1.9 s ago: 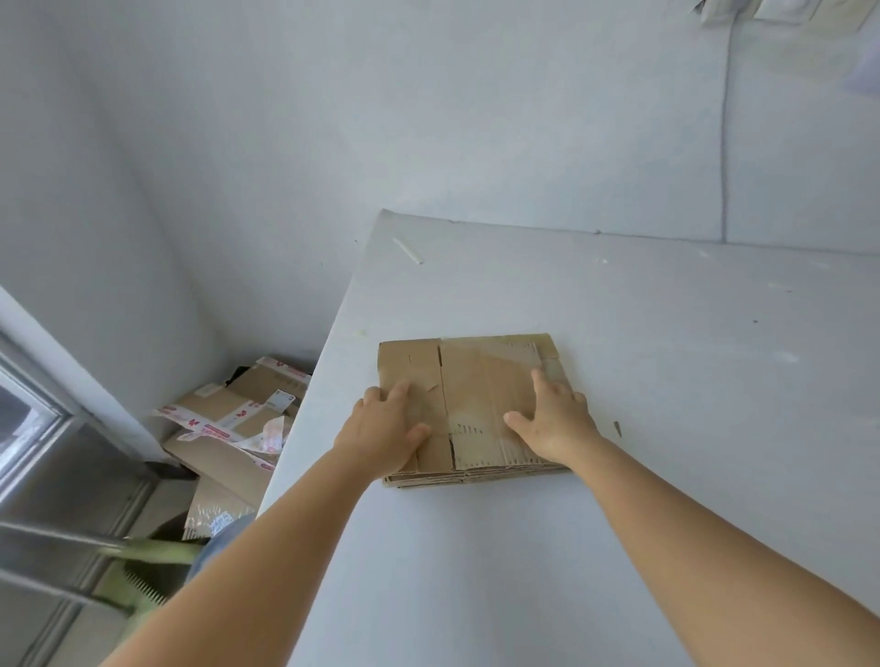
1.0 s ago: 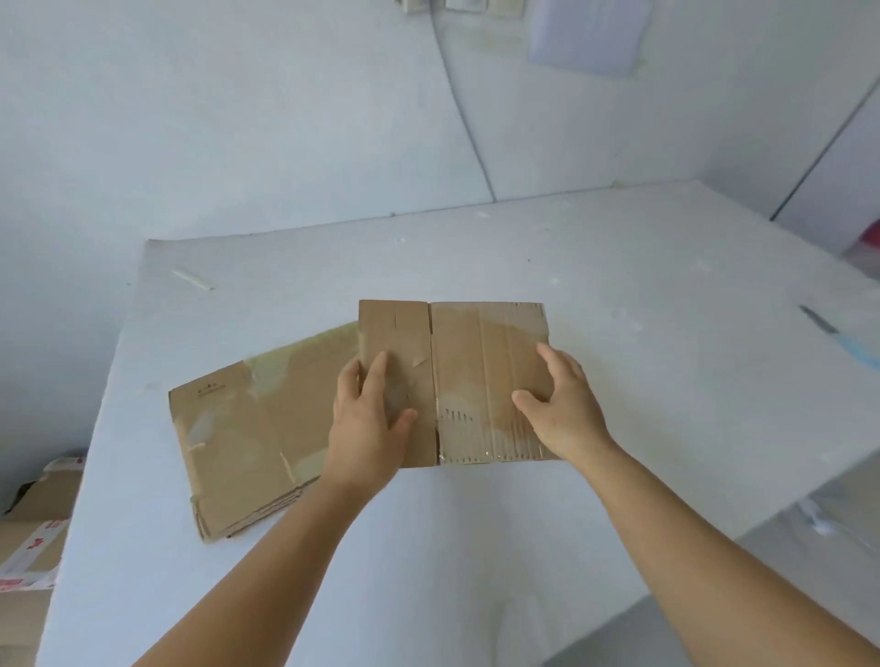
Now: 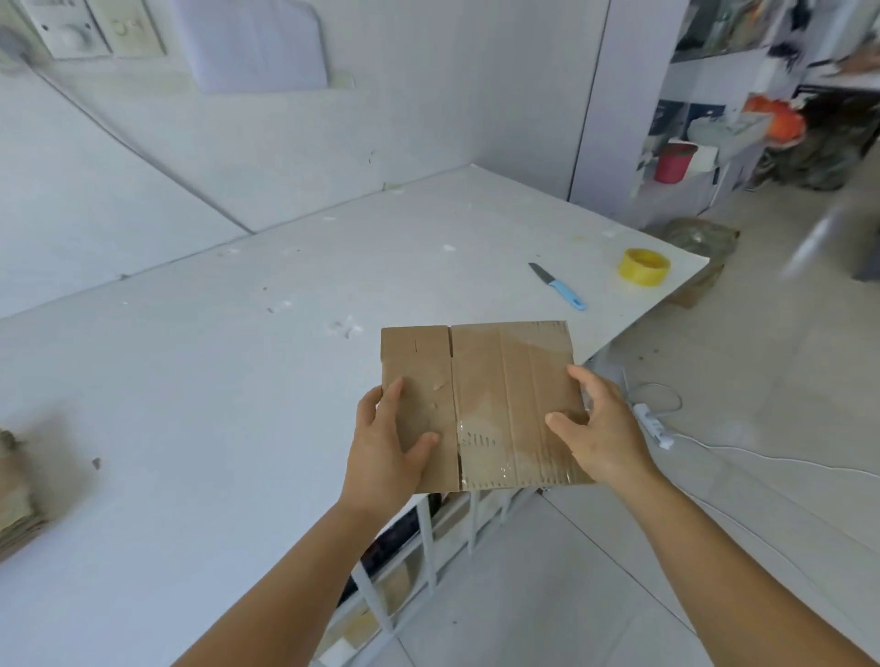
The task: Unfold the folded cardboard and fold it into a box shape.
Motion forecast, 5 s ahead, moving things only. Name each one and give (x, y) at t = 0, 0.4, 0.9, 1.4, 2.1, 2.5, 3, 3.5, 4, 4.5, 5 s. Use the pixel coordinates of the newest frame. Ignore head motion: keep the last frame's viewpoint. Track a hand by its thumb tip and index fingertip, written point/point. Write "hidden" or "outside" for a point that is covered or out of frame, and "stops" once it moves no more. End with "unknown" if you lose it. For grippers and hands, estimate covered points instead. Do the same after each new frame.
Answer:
small brown cardboard box: (481, 407) (551, 342) (534, 272) (510, 232) (519, 220) (535, 224) (521, 238) (533, 234) (529, 243) (533, 244) (539, 239)
left hand: (431, 429)/(400, 374) (508, 356)/(480, 313) (499, 280)/(476, 259) (511, 248)/(460, 248) (484, 234)/(483, 262) (529, 212)/(518, 218) (500, 261)/(497, 239) (517, 241)/(486, 224) (504, 253)/(478, 221) (532, 246)/(508, 237) (534, 241)/(511, 220)
right hand: (550, 409)/(570, 363) (611, 350)/(627, 314) (585, 269)/(589, 252) (545, 214)/(537, 212) (541, 202)/(532, 205) (537, 211)/(525, 206) (526, 234)/(525, 220) (542, 225)/(542, 226) (529, 234)/(524, 195) (531, 225)/(521, 226) (547, 223)/(533, 206)

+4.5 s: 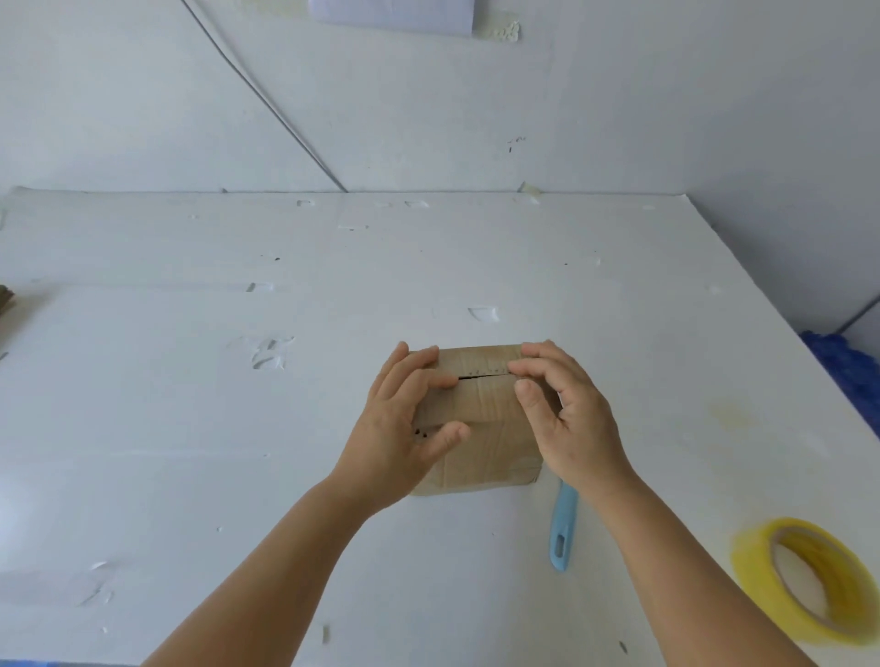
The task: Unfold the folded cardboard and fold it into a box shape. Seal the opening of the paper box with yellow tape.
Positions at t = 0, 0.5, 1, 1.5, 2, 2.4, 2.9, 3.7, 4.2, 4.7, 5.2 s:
small brown cardboard box: (481, 418) (516, 412) (565, 410) (562, 412) (563, 413) (564, 404) (518, 393) (534, 410) (534, 410) (534, 410) (515, 403)
yellow tape roll: (807, 580) (807, 580) (807, 580) (809, 578) (785, 504) (705, 329) (594, 286) (590, 315) (571, 320) (562, 317) (540, 321)
left hand: (468, 423)/(454, 377) (502, 410)/(500, 347) (541, 404)/(552, 354) (536, 406)/(548, 357) (536, 412)/(545, 360) (542, 405)/(551, 346) (497, 390)/(512, 330) (544, 306)/(547, 344) (490, 336)/(494, 341) (453, 333)/(459, 352) (429, 352)/(431, 366)
right hand: (519, 379)/(507, 367) (559, 392)/(571, 342) (688, 512)/(739, 464) (770, 597)/(758, 513) (757, 510)/(752, 454) (678, 354)/(696, 293) (561, 325)/(566, 270) (554, 362)/(566, 309) (573, 340)/(628, 282) (598, 313)/(605, 265) (569, 320)/(575, 279)

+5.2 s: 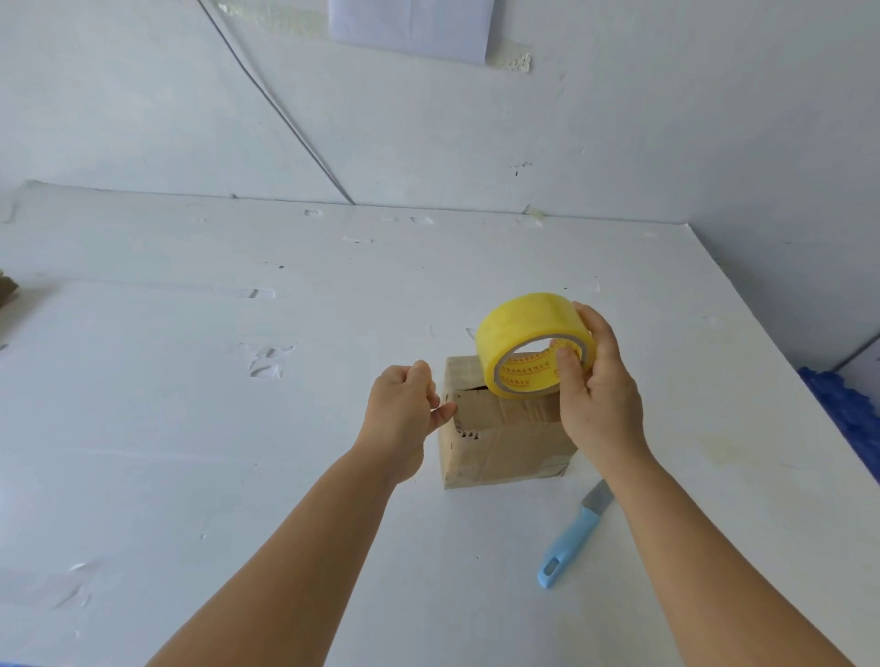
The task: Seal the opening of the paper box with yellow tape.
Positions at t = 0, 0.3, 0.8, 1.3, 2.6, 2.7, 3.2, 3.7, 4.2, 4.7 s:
small brown cardboard box: (506, 426) (506, 427) (502, 425) (504, 426) (475, 418) (476, 418) (476, 411) (477, 408) (483, 408) (470, 411)
yellow tape roll: (535, 345) (533, 343) (540, 344) (540, 345) (563, 347) (566, 348) (588, 351) (599, 382) (583, 394) (580, 391)
left hand: (424, 369)/(425, 384) (425, 363)/(426, 377) (419, 383)/(426, 396) (439, 392)/(422, 402) (448, 415)/(423, 325) (451, 414)/(429, 324) (446, 411)/(430, 325) (445, 415)/(452, 329) (481, 418)/(472, 348) (545, 420)/(535, 335)
right hand: (564, 345)/(572, 306) (552, 353)/(563, 317) (566, 338)/(577, 303) (567, 341)/(578, 304) (574, 316)/(570, 293) (596, 304)/(569, 293) (588, 320)/(583, 302) (578, 361)/(584, 338) (559, 371)/(564, 355) (567, 350)/(554, 354)

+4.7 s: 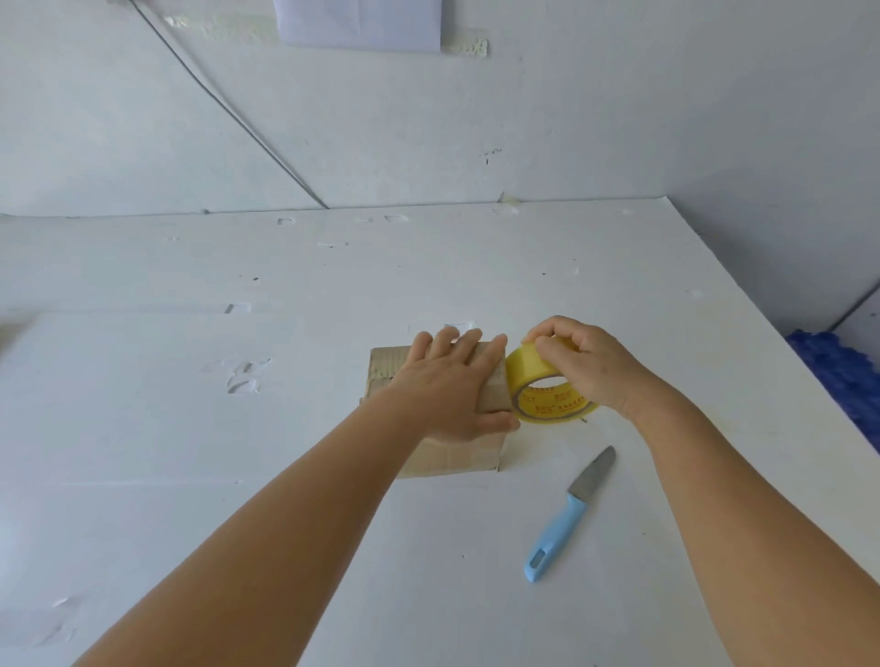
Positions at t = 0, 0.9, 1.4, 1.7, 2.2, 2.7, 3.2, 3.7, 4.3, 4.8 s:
small brown cardboard box: (436, 413) (426, 419) (434, 408) (432, 412) (427, 416) (428, 424) stops
yellow tape roll: (551, 381) (567, 403) (570, 408) (557, 408) (528, 397) (528, 403) (524, 400) (539, 392) (526, 404) (539, 406)
knife with blue handle: (571, 512) (571, 512) (571, 512) (571, 512) (571, 512) (580, 514) (575, 428) (559, 465) (598, 502) (598, 502)
left hand: (517, 414)/(503, 328) (506, 365)/(500, 352) (506, 385)/(556, 364) (505, 390)/(555, 363) (492, 371)/(551, 344) (494, 371)/(553, 320) (494, 378)/(555, 316) stops
right hand: (535, 340)/(522, 346) (544, 371)/(563, 387) (561, 366)/(567, 391) (553, 375)/(557, 395) (575, 386)/(597, 374) (578, 489)/(606, 465) (582, 425)/(554, 366) (546, 446)/(507, 409) (537, 433)/(575, 384) (553, 381)/(546, 373)

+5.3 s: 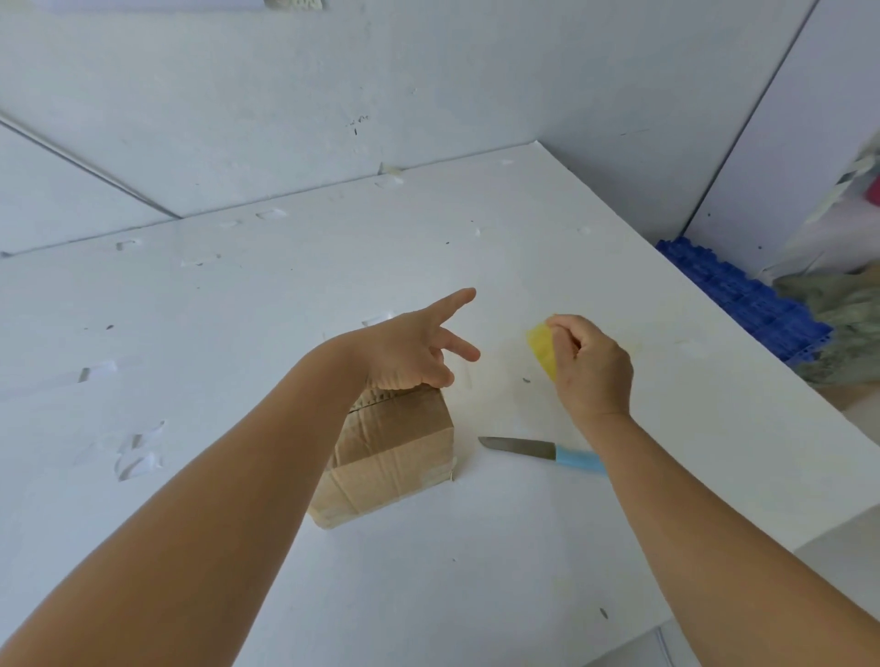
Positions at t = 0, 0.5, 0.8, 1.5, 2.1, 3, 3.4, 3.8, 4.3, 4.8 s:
small brown cardboard box: (385, 448) (388, 452) (388, 444) (380, 445) (370, 446) (364, 351) (410, 252) (458, 215) (465, 222) (462, 222)
yellow tape roll: (557, 352) (561, 379) stops
left hand: (444, 377)/(475, 289) (449, 378)/(476, 290) (461, 378)/(454, 278) (395, 412)/(389, 355) (328, 445)/(289, 387) (306, 360)/(314, 316) (388, 297)/(351, 267) (443, 272)/(428, 235) (433, 272)/(446, 264) (444, 303)/(429, 266)
right hand: (564, 327)/(550, 322) (514, 382)/(513, 381) (481, 331)/(473, 359) (438, 389)/(454, 418) (427, 388)/(392, 374) (443, 308)/(419, 327) (486, 292)/(473, 269) (474, 243)/(471, 214) (486, 256)/(481, 247) (483, 292)/(491, 265)

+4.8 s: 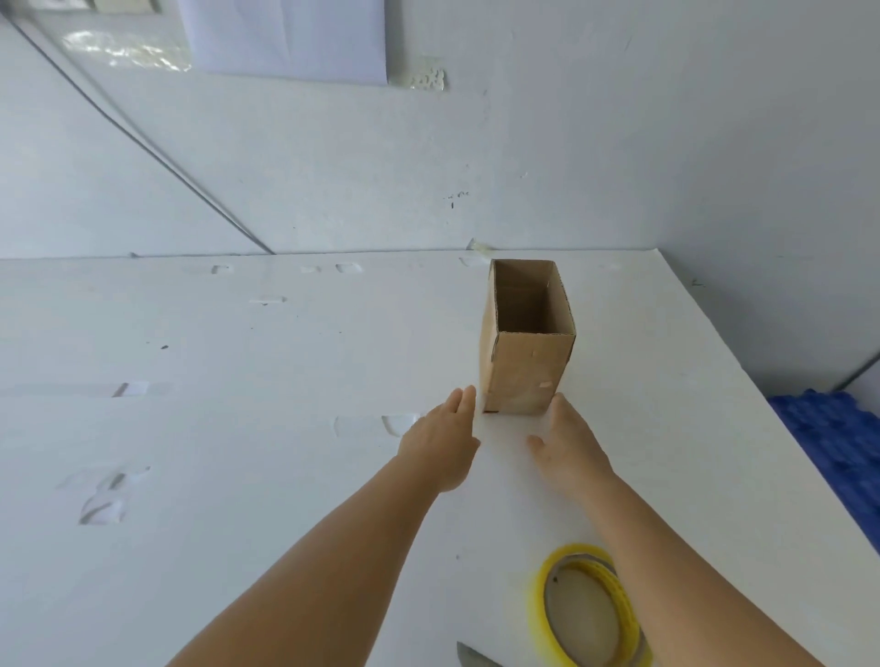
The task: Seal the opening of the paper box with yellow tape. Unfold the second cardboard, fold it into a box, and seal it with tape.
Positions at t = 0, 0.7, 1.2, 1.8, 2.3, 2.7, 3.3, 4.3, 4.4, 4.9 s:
left hand: (474, 432)/(470, 380) outside/(119, 604) outside outside outside outside outside outside outside outside/(10, 625)
right hand: (528, 431)/(549, 396) outside/(256, 561) outside outside outside outside outside outside outside outside

